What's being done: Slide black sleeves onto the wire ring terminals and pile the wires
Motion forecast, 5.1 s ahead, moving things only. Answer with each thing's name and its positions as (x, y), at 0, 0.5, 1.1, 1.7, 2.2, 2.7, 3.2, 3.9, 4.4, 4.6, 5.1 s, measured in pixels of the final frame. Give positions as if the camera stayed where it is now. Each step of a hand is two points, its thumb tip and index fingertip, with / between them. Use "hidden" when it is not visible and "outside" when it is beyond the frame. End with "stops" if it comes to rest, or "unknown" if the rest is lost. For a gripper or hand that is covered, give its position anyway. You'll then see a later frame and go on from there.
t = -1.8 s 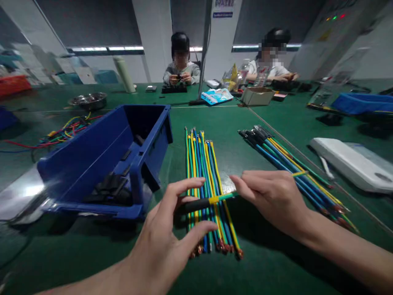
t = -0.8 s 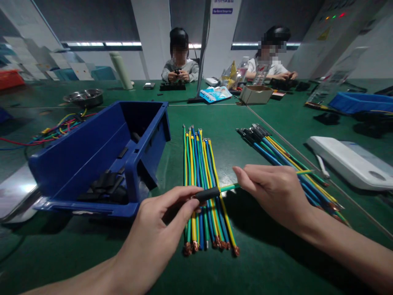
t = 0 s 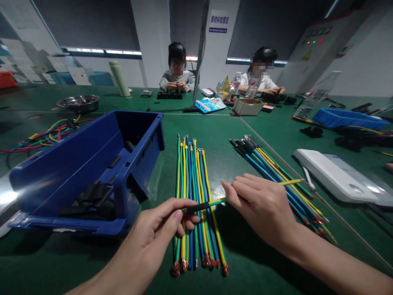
yellow-green wire with ring terminal: (239, 197) (234, 189) (240, 201) (243, 202) (244, 200) (249, 202) (278, 184) (247, 189) (241, 187) (241, 189) (237, 188)
black sleeve: (197, 207) (193, 200) (191, 206) (195, 207) (195, 204) (194, 205) (220, 162) (213, 158) (215, 154) (214, 155) (213, 152)
left hand: (187, 209)/(197, 204) (185, 198)/(187, 195) (187, 200)/(194, 210) (185, 203)/(197, 207) (190, 203)/(192, 206) (190, 202)/(194, 205) (187, 239)/(188, 201) (201, 271)/(212, 222) (207, 275)/(209, 210) (206, 271)/(210, 213) (208, 270)/(209, 212)
right hand: (223, 184)/(237, 205) (218, 188)/(226, 195) (208, 216)/(212, 211) (212, 211)/(204, 205) (211, 208)/(201, 194) (213, 209)/(205, 201) (236, 175)/(232, 167) (231, 180)/(220, 173) (225, 181)/(216, 170) (232, 185)/(222, 176) (236, 192)/(231, 188)

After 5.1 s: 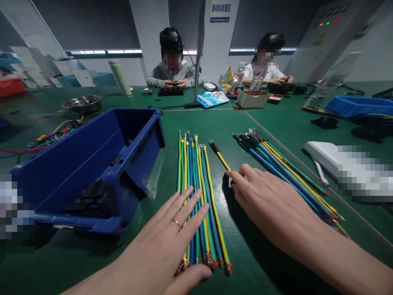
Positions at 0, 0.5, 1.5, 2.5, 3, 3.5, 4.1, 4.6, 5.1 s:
yellow-green wire with ring terminal: (241, 184) (243, 185) (272, 182) stops
black sleeve: (214, 147) (217, 145) (238, 143) stops
yellow-green wire with ring terminal: hidden hidden hidden (180, 196) (180, 196) (177, 193) (173, 199) (197, 188) (245, 194)
left hand: (210, 269)/(211, 210) (210, 275)/(212, 212) (206, 278)/(208, 212) (187, 269)/(188, 201) (179, 255)/(185, 214) (183, 255)/(183, 214) (160, 240)/(179, 220) (175, 241)/(198, 245) (183, 210)/(185, 183)
right hand: (240, 189)/(234, 185) (233, 184)/(230, 179) (262, 171)/(260, 175) (220, 189)/(217, 183) (191, 277)/(174, 209) (194, 263)/(176, 213) (195, 263)/(177, 215) (205, 232)/(185, 187) (223, 181)/(217, 180)

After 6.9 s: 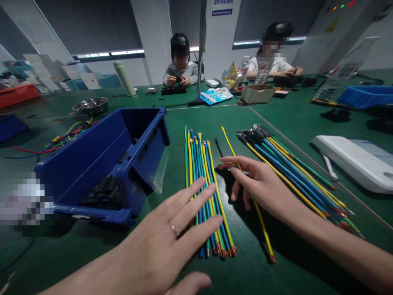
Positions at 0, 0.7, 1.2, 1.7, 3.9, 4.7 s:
yellow-green wire with ring terminal: (246, 184) (247, 191) (252, 186) (233, 194) (257, 175) (244, 179)
left hand: (194, 265)/(217, 218) (146, 172)/(151, 182) (132, 187)/(154, 186) (128, 199)/(154, 198) unknown
right hand: (226, 168)/(218, 162) (231, 183)/(219, 175) (225, 172)/(221, 163) (201, 207)/(207, 176) (237, 177)/(241, 181) (231, 180)/(242, 191)

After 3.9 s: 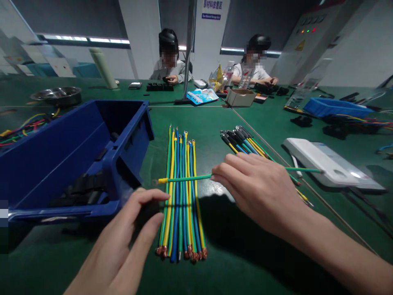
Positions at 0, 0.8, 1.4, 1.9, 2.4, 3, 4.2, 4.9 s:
yellow-green wire with ring terminal: (236, 175) (223, 179) (216, 182) (225, 176) (227, 187) (238, 193) (234, 200) (244, 179)
black sleeve: hidden (155, 213) (159, 211) (168, 197) (171, 193) (175, 199) (176, 209) (207, 132)
right hand: (218, 176)/(221, 180) (212, 180)/(222, 190) (206, 186)/(204, 188) (217, 184)/(209, 183) (218, 189)/(212, 191) (216, 194)/(221, 199) (220, 204)/(234, 219) (223, 164)/(220, 162)

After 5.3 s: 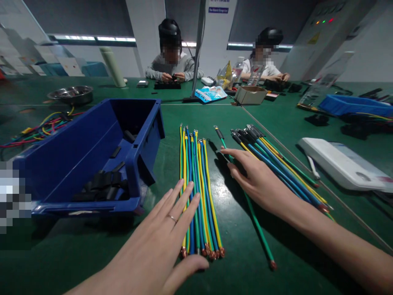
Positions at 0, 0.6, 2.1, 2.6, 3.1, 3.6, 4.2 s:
left hand: (209, 258)/(204, 198) (206, 252)/(206, 196) (202, 254)/(202, 200) (195, 253)/(203, 198) (201, 258)/(201, 200) (207, 262)/(203, 197) (204, 270)/(203, 208)
right hand: (229, 166)/(220, 152) (232, 171)/(233, 175) (260, 151)/(270, 153) (253, 153)/(266, 132) (232, 192)/(231, 140) (218, 271)/(194, 186) (219, 278)/(193, 185)

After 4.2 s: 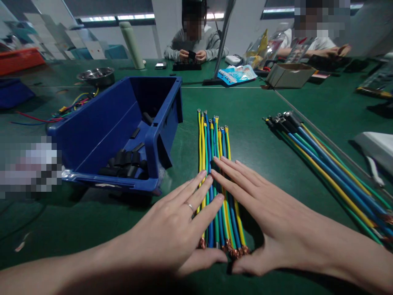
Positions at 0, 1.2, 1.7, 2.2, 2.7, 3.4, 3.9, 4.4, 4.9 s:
left hand: (218, 259)/(221, 199) (213, 233)/(221, 201) (217, 248)/(223, 194) (220, 252)/(219, 187) (218, 266)/(221, 189) (219, 266)/(222, 189) (225, 245)/(232, 189) (229, 272)/(221, 193) (230, 250)/(227, 204)
right hand: (236, 271)/(213, 174) (236, 260)/(218, 185) (238, 272)/(217, 173) (246, 260)/(222, 167) (248, 261)/(222, 169) (251, 269)/(225, 173) (242, 269)/(210, 207) (240, 256)/(216, 190) (236, 233)/(211, 201)

